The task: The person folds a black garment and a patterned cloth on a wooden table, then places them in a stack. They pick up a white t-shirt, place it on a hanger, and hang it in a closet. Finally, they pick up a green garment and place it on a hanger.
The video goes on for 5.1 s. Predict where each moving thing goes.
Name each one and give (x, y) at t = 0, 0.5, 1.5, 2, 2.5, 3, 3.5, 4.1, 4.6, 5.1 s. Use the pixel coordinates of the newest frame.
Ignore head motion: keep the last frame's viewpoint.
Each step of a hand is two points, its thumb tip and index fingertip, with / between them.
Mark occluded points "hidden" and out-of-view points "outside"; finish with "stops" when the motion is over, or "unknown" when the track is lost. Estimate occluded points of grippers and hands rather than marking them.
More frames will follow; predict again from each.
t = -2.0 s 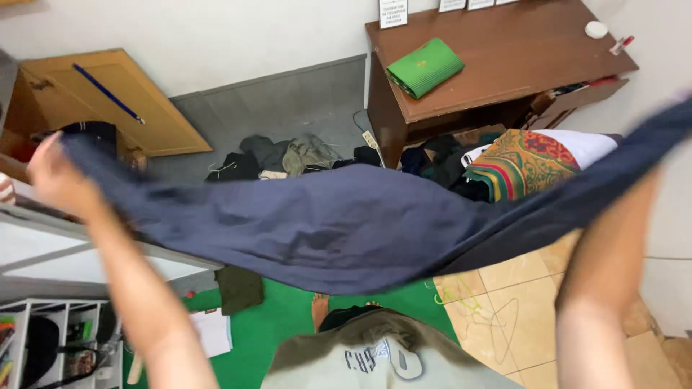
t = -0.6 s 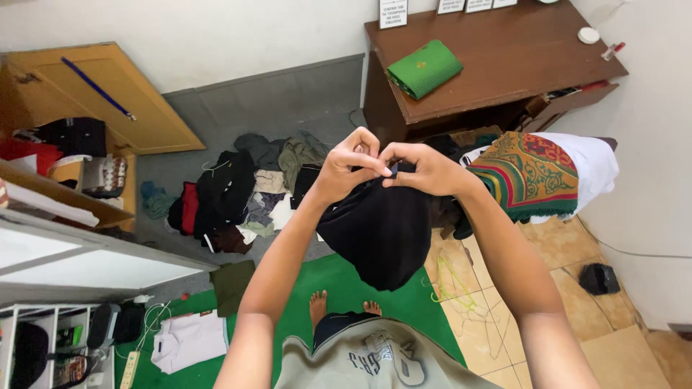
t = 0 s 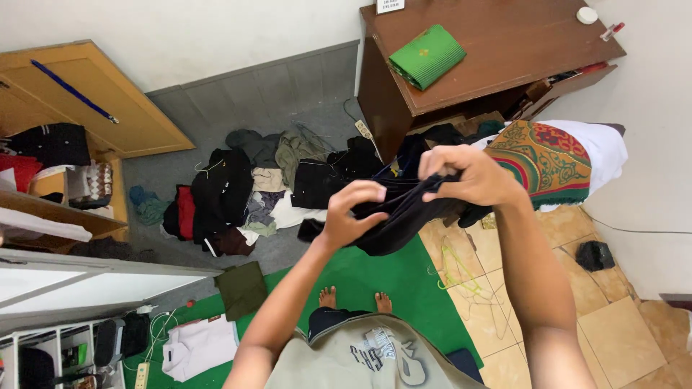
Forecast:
black garment: (398, 214) (450, 218) (535, 209) (548, 222) (468, 185) (435, 125) (427, 107) (612, 17) outside outside
left hand: (386, 216)/(381, 196) (358, 254)/(361, 241) (379, 234)/(380, 226) (400, 252)/(403, 244) (336, 148)/(341, 143) (282, 62)/(290, 61) (319, 63)/(316, 50) outside outside outside
right hand: (427, 200)/(439, 183) (543, 186)/(553, 170) (671, 177)/(679, 178) outside (640, 173)/(664, 179) (570, 105)/(582, 107) (575, 77)/(577, 68) outside outside outside

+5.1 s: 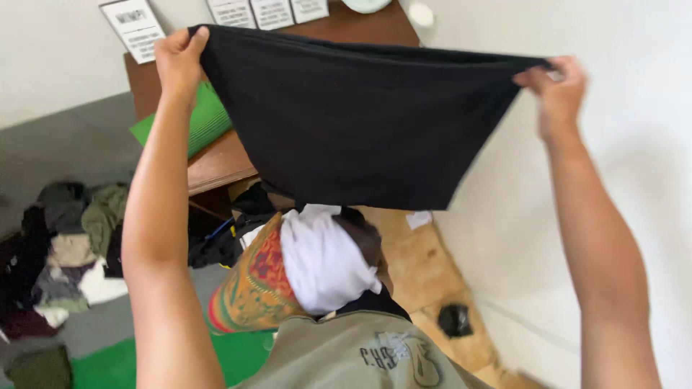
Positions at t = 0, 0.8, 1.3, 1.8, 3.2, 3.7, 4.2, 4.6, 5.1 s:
black garment: (362, 119) (335, 70) (333, 91) (332, 101) (348, 82) (353, 81) (351, 90) (350, 103) (351, 100)
left hand: (203, 25)/(196, 45) (252, 147)/(244, 145) (257, 155)/(254, 158) (242, 108)/(242, 116) (345, 116)/(339, 101) (333, 113)/(323, 108) (328, 123)/(316, 125) (374, 102)/(364, 90) (341, 110)/(321, 115)
right hand: (536, 66)/(543, 58) (435, 76)/(431, 69) (426, 95)/(427, 93) (389, 48)/(395, 47) (331, 85)/(327, 99) (344, 95)/(351, 100) (341, 101)/(347, 100) (377, 109)/(374, 117) (363, 104)/(377, 110)

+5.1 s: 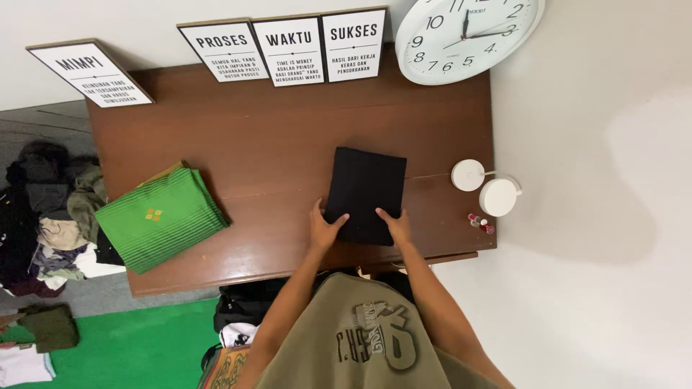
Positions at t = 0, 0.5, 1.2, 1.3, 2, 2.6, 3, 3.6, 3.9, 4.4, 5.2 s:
black garment: (365, 194) (267, 234) (185, 235) (184, 234) (367, 158) (374, 145) (377, 125) (368, 119) (368, 120) (405, 126) (413, 146)
folded green striped cloth: (161, 218) (161, 218) (161, 218) (161, 218) (330, 109) (369, 88) (368, 71) (374, 168) (371, 67) (434, 86) (370, 158)
left hand: (347, 215)/(324, 202) (272, 269)/(264, 247) (216, 249)/(216, 253) (214, 251)/(213, 254) (342, 186)/(335, 158) (356, 182)/(328, 166) (349, 162)/(340, 166) (331, 154)/(331, 160) (331, 149)/(326, 147) (371, 128)/(367, 104) (353, 185)/(348, 173)
right hand: (378, 207)/(394, 205) (288, 224)/(287, 213) (212, 208)/(202, 181) (213, 209)/(206, 182) (361, 176)/(384, 150) (360, 148)/(375, 123) (380, 176)/(399, 140) (397, 163)/(402, 149) (394, 161)/(405, 149) (401, 157)/(412, 158) (372, 203)/(368, 205)

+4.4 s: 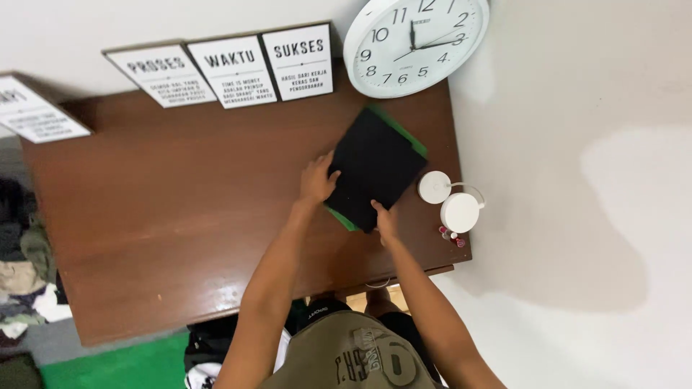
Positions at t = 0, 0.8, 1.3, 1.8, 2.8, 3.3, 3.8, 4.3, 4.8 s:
black garment: (374, 169) (383, 188) stops
folded green striped cloth: (400, 130) (338, 205) stops
left hand: (338, 172)/(332, 147) (324, 231)/(318, 218) outside outside outside outside outside outside outside
right hand: (373, 198)/(384, 196) (346, 248)/(343, 248) (291, 337)/(291, 337) outside outside outside outside outside/(232, 387) outside

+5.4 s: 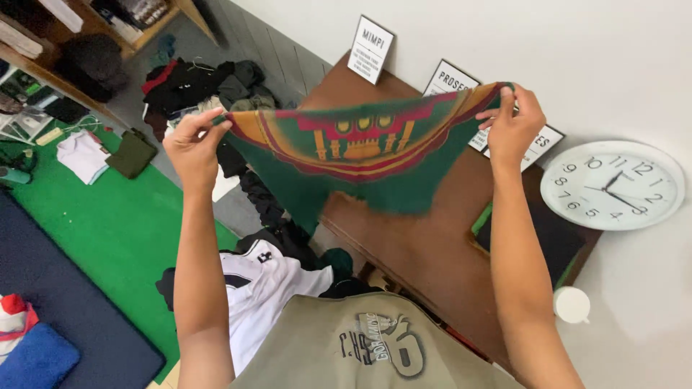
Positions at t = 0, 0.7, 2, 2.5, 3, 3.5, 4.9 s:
orange and green patterned cloth: (357, 151) (361, 132) (364, 159) (370, 135) (380, 220) (382, 216) (380, 209)
left hand: (228, 126)/(218, 111) (224, 79)/(217, 70) (307, 120)/(305, 115) (338, 177)/(341, 165) (351, 216)/(352, 215) (351, 191)/(352, 193) (349, 234)/(348, 230)
right hand: (505, 89)/(499, 88) (516, 41)/(515, 51) (411, 84)/(408, 82) (446, 160)/(442, 158) (428, 209)/(428, 209) (412, 202)/(419, 204) (409, 255)/(413, 255)

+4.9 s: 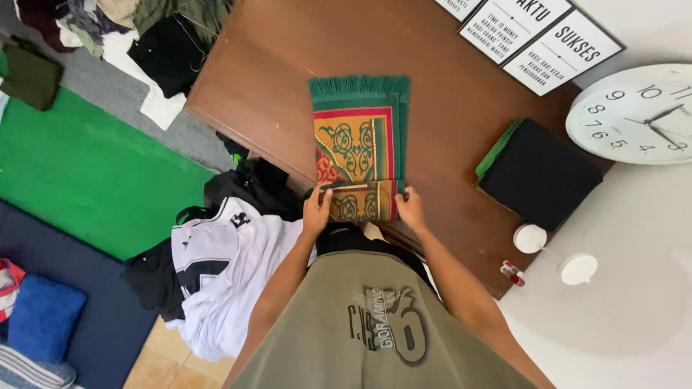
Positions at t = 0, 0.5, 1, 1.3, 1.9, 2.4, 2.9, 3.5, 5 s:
orange and green patterned cloth: (359, 149) (357, 148) (357, 153) (361, 143) (345, 124) (362, 133) (567, 109) (611, 139) (488, 226)
left hand: (329, 189)/(326, 183) (331, 199)/(323, 197) (328, 210)/(330, 198) (331, 200)/(329, 191) (320, 145)/(311, 144) (328, 144)/(318, 154) (456, 108)/(449, 108) (521, 148)/(518, 115) (219, 317)/(177, 328)
right hand: (397, 192)/(401, 191) (399, 195)/(407, 193) (400, 214)/(398, 201) (412, 160)/(412, 159) (385, 119)/(396, 104) (389, 141)/(403, 146) (537, 130)/(540, 145) (561, 172)/(584, 175) (235, 286)/(222, 260)

